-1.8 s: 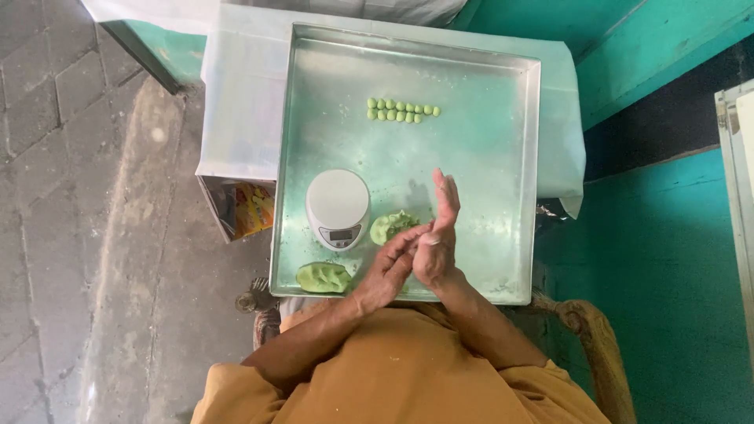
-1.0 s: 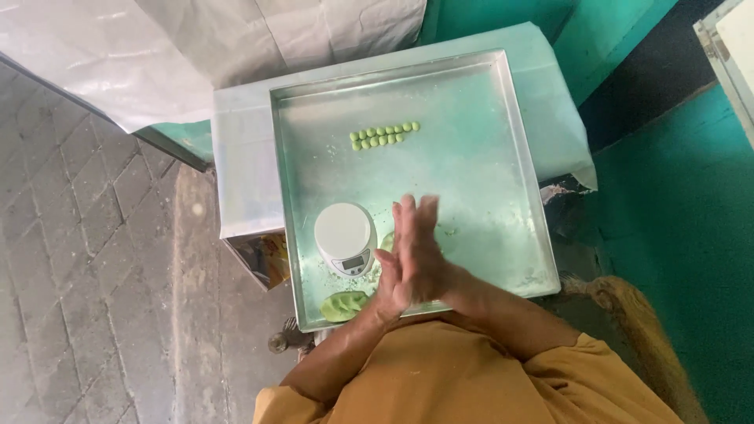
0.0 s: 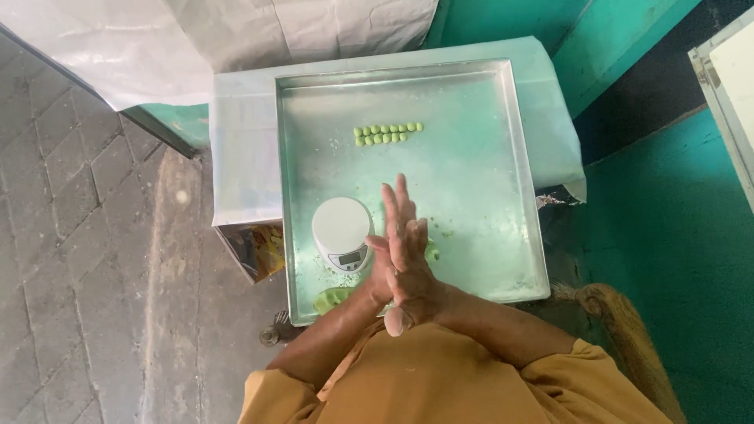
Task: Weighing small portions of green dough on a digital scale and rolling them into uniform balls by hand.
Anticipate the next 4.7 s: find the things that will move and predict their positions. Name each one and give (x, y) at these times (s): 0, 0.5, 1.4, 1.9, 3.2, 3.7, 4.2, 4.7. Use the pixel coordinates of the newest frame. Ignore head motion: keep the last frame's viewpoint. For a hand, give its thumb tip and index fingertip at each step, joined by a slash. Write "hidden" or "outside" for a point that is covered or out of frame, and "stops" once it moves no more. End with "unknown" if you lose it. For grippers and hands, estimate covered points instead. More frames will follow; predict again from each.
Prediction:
left hand: (370, 261)/(375, 188) (377, 263)/(391, 197) (355, 242)/(377, 182) (365, 225)/(388, 189) (361, 244)/(381, 198) (351, 245)/(370, 196) (321, 221)/(350, 193) (315, 235)/(340, 202)
right hand: (389, 326)/(392, 246) (407, 268)/(423, 197) (406, 277)/(414, 215) (386, 295)/(390, 218) (400, 265)/(410, 192) (384, 260)/(384, 205) (375, 258)/(361, 240) (419, 183)/(425, 165)

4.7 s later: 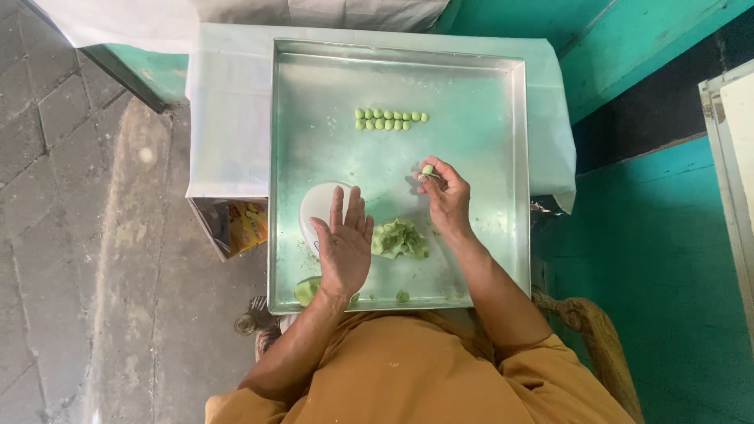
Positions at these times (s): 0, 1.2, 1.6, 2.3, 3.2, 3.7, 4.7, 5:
small green dough ball: (428, 170) (413, 123) stops
small green dough portion: hidden hidden hidden hidden hidden (426, 228) (338, 209) (337, 209)
left hand: (308, 221)/(337, 188) (325, 221)/(344, 192) (328, 225)/(346, 196) (397, 248)/(393, 226) (385, 236)/(391, 231) (393, 243)/(396, 231) (316, 202)/(315, 191) (353, 213)/(348, 209)
right hand: (422, 176)/(429, 158) (412, 127)/(417, 123) (411, 125)/(415, 122) (420, 144)/(421, 141) (400, 245)/(406, 242) (431, 233)/(432, 223) (427, 227)/(424, 223) (414, 233)/(410, 226)

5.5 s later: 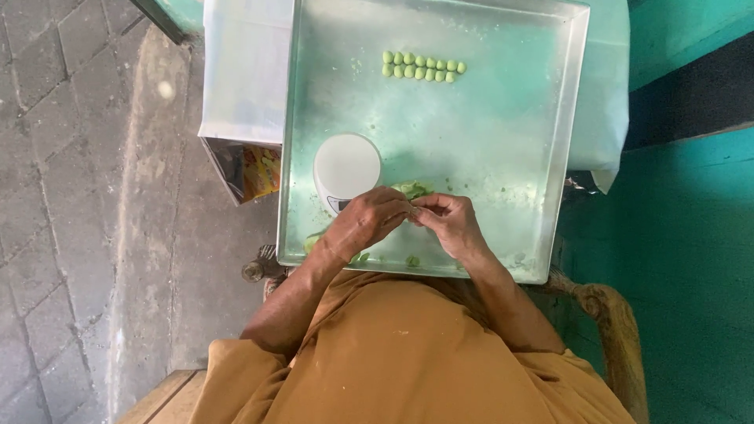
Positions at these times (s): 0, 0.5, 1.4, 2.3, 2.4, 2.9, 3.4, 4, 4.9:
small green dough portion: (352, 171) (351, 171) (422, 215) (434, 187) (436, 185) (440, 189) (440, 194) (429, 208) (425, 217)
left hand: (406, 213)/(408, 212) (345, 162)/(348, 160) (423, 227)/(424, 211) (431, 185)/(434, 176) (434, 188)/(440, 177) (435, 184)/(437, 183) (441, 196)/(446, 195) (432, 212)/(432, 201) (415, 214)/(412, 230)
right hand: (412, 211)/(412, 202) (440, 205)/(432, 200) (432, 210)/(433, 205) (444, 185)/(436, 182) (442, 189)/(431, 184) (444, 188)/(445, 182) (442, 193)/(441, 201) (438, 205)/(434, 205) (432, 220)/(424, 205)

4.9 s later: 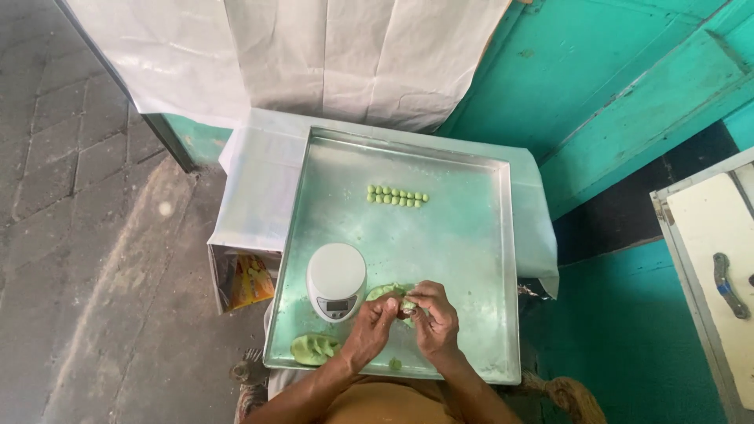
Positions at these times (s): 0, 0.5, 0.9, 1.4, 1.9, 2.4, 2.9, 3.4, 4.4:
small green dough portion: (408, 305) (410, 306) (417, 295) (429, 273) (431, 282) (428, 294) (415, 310) (406, 298) (419, 313)
left hand: (400, 302)/(398, 318) (409, 305)/(418, 316) (416, 291)/(427, 307) (422, 270)/(431, 266) (433, 281)/(435, 274) (435, 302)/(430, 288) (416, 308)/(416, 318) (405, 300)/(412, 295) (413, 305)/(414, 312)
right hand: (414, 309)/(406, 298) (410, 309)/(404, 299) (428, 299)/(413, 286) (433, 279)/(435, 273) (431, 287)/(434, 275) (436, 300)/(431, 291) (418, 311)/(417, 306) (410, 297)/(402, 301) (419, 317)/(423, 304)

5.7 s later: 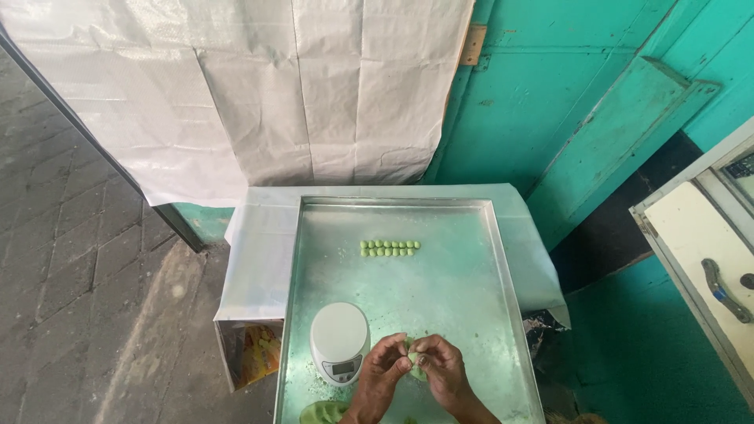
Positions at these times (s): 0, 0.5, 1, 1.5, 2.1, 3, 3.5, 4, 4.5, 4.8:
left hand: (410, 358)/(408, 345) (407, 349)/(409, 355) (416, 357)/(425, 344) (413, 349)/(413, 368) (409, 345)/(407, 342) (401, 351)/(408, 347) (403, 342)/(404, 342) (409, 343)/(419, 361) (414, 343)/(431, 356) (416, 344)/(425, 342)
right hand: (419, 354)/(418, 351) (413, 353)/(410, 354) (420, 354)/(421, 346) (423, 355)/(415, 351) (421, 356)/(415, 348) (416, 349)/(409, 357) (410, 352)/(403, 344) (422, 357)/(421, 345) (424, 356)/(423, 347) (425, 355)/(418, 343)

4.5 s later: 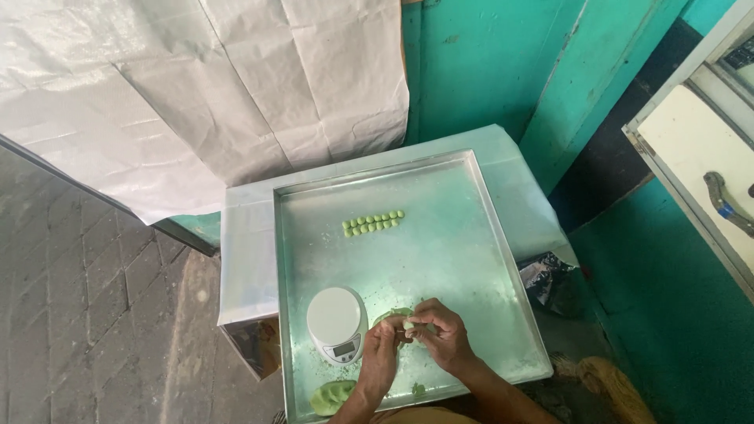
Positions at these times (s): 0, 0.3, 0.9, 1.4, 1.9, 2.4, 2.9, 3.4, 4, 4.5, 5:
small green dough portion: (409, 326) (404, 323) (396, 332) (391, 332) (391, 325) (395, 337) (400, 333) (395, 331) (393, 337) (390, 336) (396, 333)
left hand: (393, 321)/(415, 330) (398, 321)/(407, 318) (386, 329)/(405, 342) (386, 331)/(390, 345) (388, 333)/(391, 327) (388, 331)/(391, 342) (395, 331)/(400, 335) (393, 336)/(397, 337) (386, 342)/(398, 323) (380, 333)/(391, 349) (393, 332)/(394, 333)
right hand: (410, 331)/(408, 322) (409, 330)/(402, 319) (399, 333)/(392, 327) (394, 336)/(392, 323) (403, 322)/(399, 317) (402, 337)/(397, 330) (409, 328)/(403, 325) (402, 335)/(398, 328) (396, 335)/(396, 346) (392, 337)/(387, 333) (403, 334)/(397, 328)

